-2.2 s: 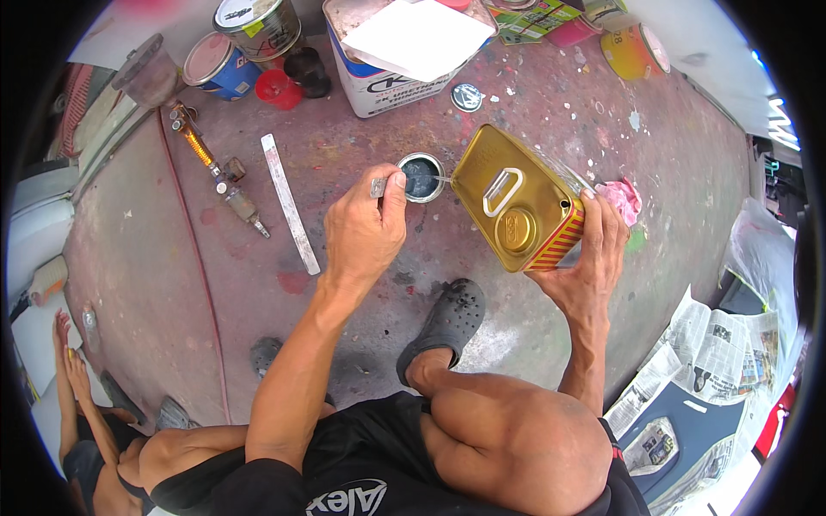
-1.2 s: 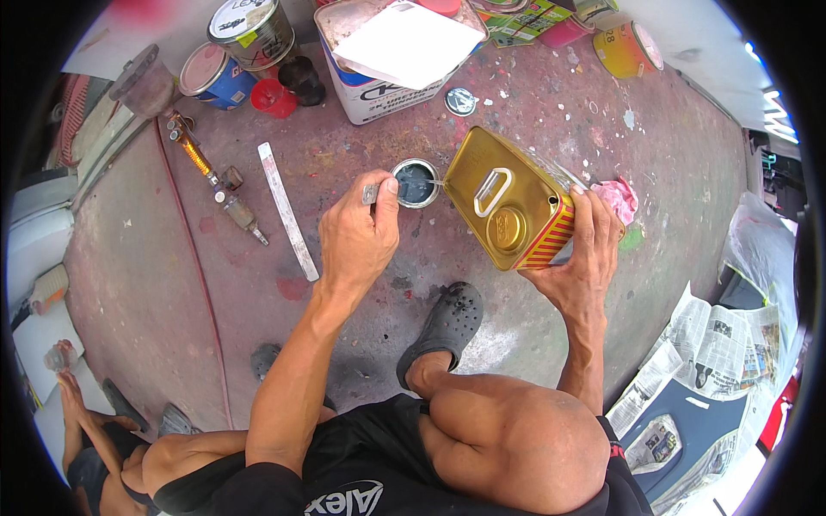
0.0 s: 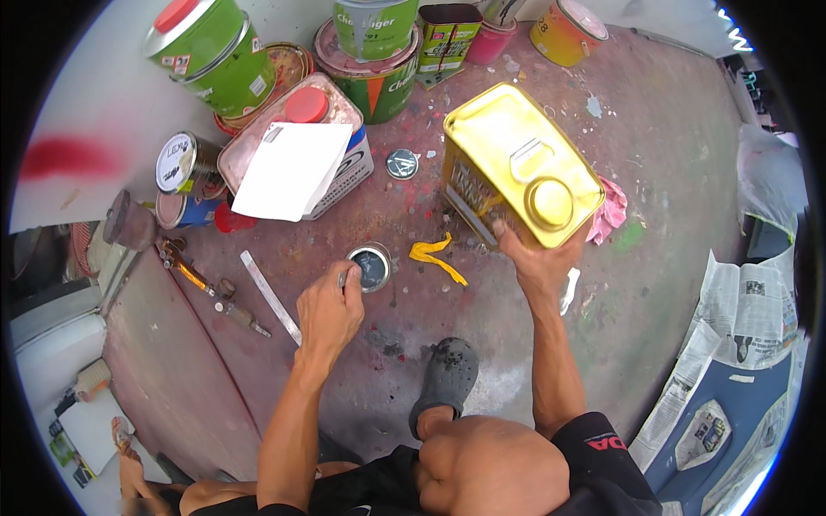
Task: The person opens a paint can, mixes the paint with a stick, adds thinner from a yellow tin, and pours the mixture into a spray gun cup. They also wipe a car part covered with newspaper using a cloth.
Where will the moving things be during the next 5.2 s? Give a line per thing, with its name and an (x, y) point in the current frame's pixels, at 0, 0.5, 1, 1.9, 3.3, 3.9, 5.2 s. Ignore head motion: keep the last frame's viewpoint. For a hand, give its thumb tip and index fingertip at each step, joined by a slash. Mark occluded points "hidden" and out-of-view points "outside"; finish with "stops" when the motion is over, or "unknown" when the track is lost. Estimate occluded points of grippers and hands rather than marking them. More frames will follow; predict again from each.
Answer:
yellow rectangular thinner tin: (516, 168) (486, 74) (477, 95) stops
metal stirring stick: (348, 276) (340, 288) (339, 278) (331, 233) (334, 251) stops
left hand: (358, 270)/(351, 265) (347, 278)/(345, 272) (347, 274)/(346, 267) (342, 232)/(337, 222) (348, 252)/(349, 245) (353, 248)/(347, 240) (351, 255)/(349, 247)
right hand: (499, 222)/(566, 185) (462, 113)/(539, 92) (464, 199)/(519, 172) (429, 349)/(431, 351) (441, 356)/(442, 363) stops

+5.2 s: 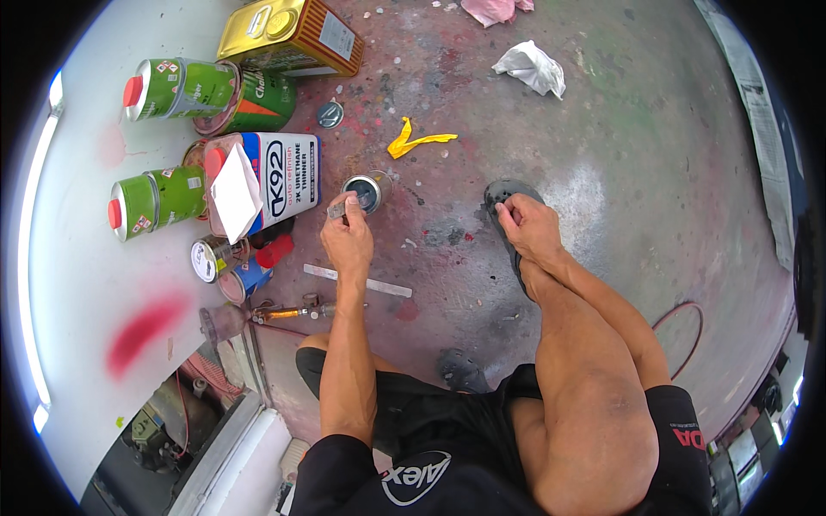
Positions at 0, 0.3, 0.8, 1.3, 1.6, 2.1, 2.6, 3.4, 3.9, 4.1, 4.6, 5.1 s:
yellow rectangular thinner tin: (292, 39) (292, 39) (292, 39) (292, 39) (292, 39) (292, 39) (292, 39) (300, 27) (357, 15) (410, 81) (422, 145) (423, 136)
metal stirring stick: (343, 208) (343, 210) (340, 209) (342, 208) (338, 209) (331, 221) (326, 230) (367, 219) (358, 206) (350, 218) (352, 233) (352, 238)
left hand: (349, 198)/(349, 196) (351, 199)/(347, 196) (348, 197)/(350, 194) (345, 196)/(340, 191) (344, 197)/(346, 194) (308, 224)/(316, 217) (323, 226)/(327, 220) (366, 209)/(363, 204) (357, 195)/(358, 194) (347, 207)/(346, 202) (352, 223)/(344, 217) (352, 232)/(344, 224)
right hand: (500, 208)/(509, 215) (500, 209)/(509, 215) (500, 209)/(509, 215) (501, 208)/(510, 214) (501, 208)/(510, 213) (501, 208)/(510, 212) (500, 209)/(511, 213) (298, 55)/outside (375, 57)/outside (447, 128)/(407, 13) (452, 183)/(386, 115) (446, 185)/(371, 132)

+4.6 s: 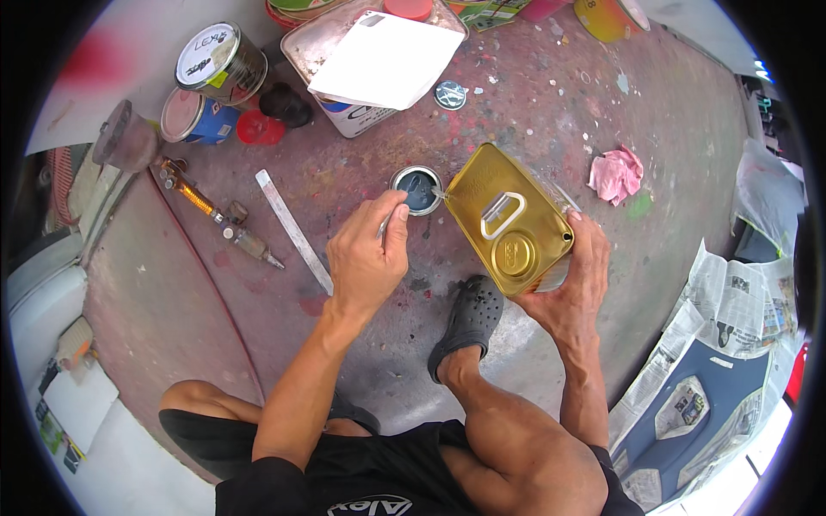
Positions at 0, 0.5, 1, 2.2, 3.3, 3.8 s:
yellow rectangular thinner tin: (512, 222) (517, 218) (522, 218) (591, 174) (528, 40) (528, 40)
metal stirring stick: (390, 217) (390, 223) (387, 226) (396, 197) (365, 185) (346, 159)
left hand: (402, 210)/(399, 196) (398, 219)/(397, 204) (396, 218)/(394, 203) (405, 193)/(399, 183) (383, 180)/(378, 178) (366, 160)/(361, 158)
right hand: (506, 272)/(569, 212) (501, 268)/(548, 204) (502, 269)/(547, 207) (568, 230)/(642, 199) (515, 137)/(560, 117) (452, 296)/(450, 293)

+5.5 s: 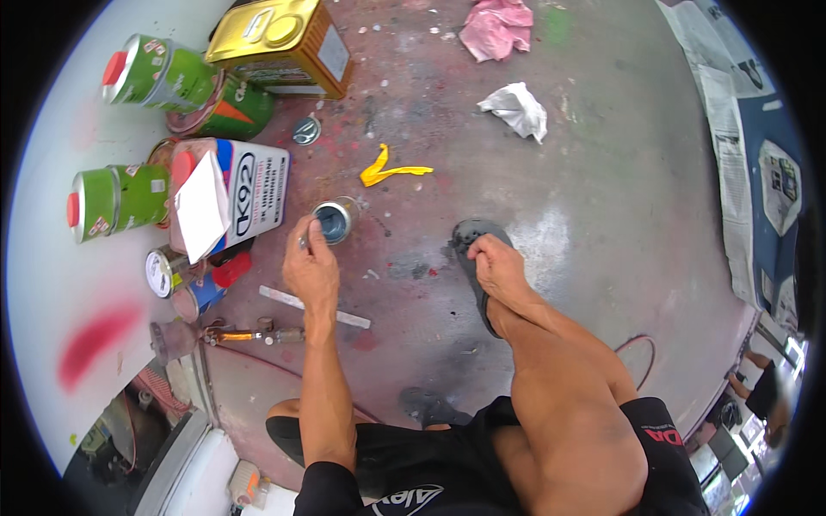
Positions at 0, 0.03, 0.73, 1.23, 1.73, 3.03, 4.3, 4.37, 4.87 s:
metal stirring stick: (308, 237) (309, 237) (311, 233) (324, 225) (304, 239) (304, 239) hidden hidden hidden
crumpled white rag: (515, 110) (515, 110) (515, 110) (515, 110) (516, 101) (556, 284) hidden hidden hidden
left hand: (316, 222)/(313, 218) (314, 222)/(311, 219) (315, 216)/(314, 214) (320, 215)/(316, 215) (322, 254)/(317, 256) (461, 344)/(447, 334) outside outside (673, 515)/(665, 506)
right hand: (483, 252)/(474, 254) (483, 252)/(474, 254) (485, 248)/(475, 246) (493, 244)/(481, 245) (528, 107)/(544, 98) (551, 268)/(549, 261) outside outside outside

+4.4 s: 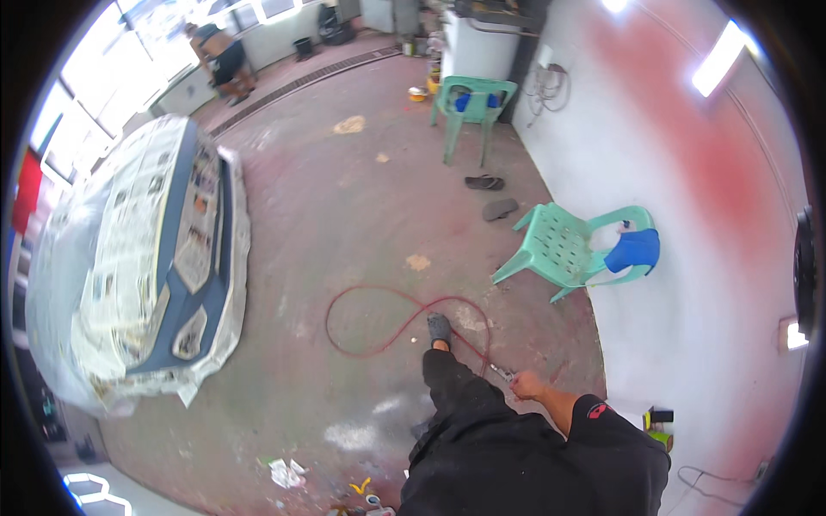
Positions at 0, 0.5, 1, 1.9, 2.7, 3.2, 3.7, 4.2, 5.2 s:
lime green cloth: hidden hidden hidden hidden hidden outside outside outside (293, 21)
left hand: (364, 480)/(374, 484) (336, 340)/(341, 352) (363, 295)/(363, 308) (322, 150)/(323, 158) (315, 86)/(312, 94) outside outside outside (300, 25)/(294, 32)
right hand: (509, 386)/(512, 389) (536, 300)/(536, 304) (511, 275)/(507, 279) (418, 95)/(416, 100) (375, 10)/(376, 12) (384, 12)/(384, 15) outside outside (285, 32)/(292, 37)

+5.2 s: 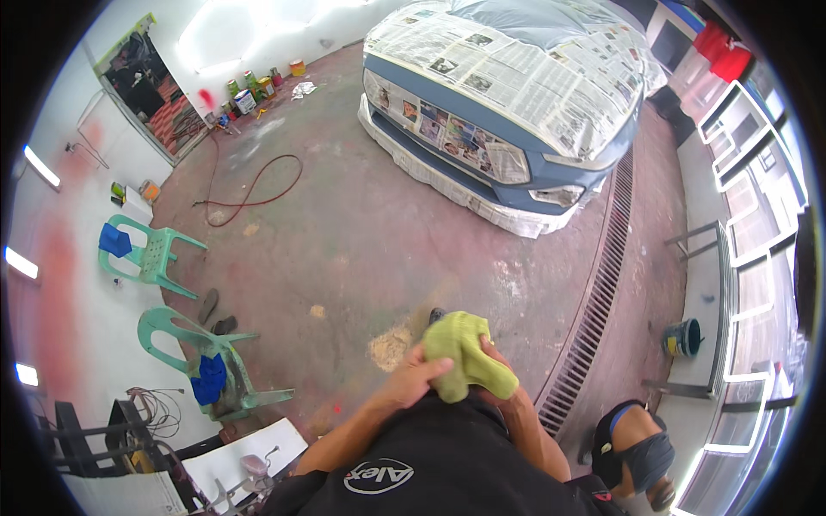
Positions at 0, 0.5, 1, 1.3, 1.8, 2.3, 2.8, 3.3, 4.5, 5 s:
lime green cloth: (465, 355) (381, 184) (296, 119) (289, 95) (316, 69) (336, 81) (361, 72) (369, 66) (358, 72) (353, 77)
left hand: (445, 361)/(452, 339) (351, 204)/(389, 202) (294, 132)/(304, 133) (291, 108)/(295, 109) (313, 80)/(323, 82) (342, 87)/(348, 95) (365, 69)/(371, 79) (368, 64)/(376, 71) (364, 70)/(369, 78) (367, 77)/(366, 83)
right hand: (489, 336)/(459, 337) (398, 160)/(370, 184) (383, 125)/(387, 140) (365, 116)/(374, 125) (349, 120)/(362, 119) (336, 131)/(352, 128) (330, 126)/(346, 125) (334, 126)/(351, 128) (335, 138)/(352, 138) (338, 131)/(354, 130)

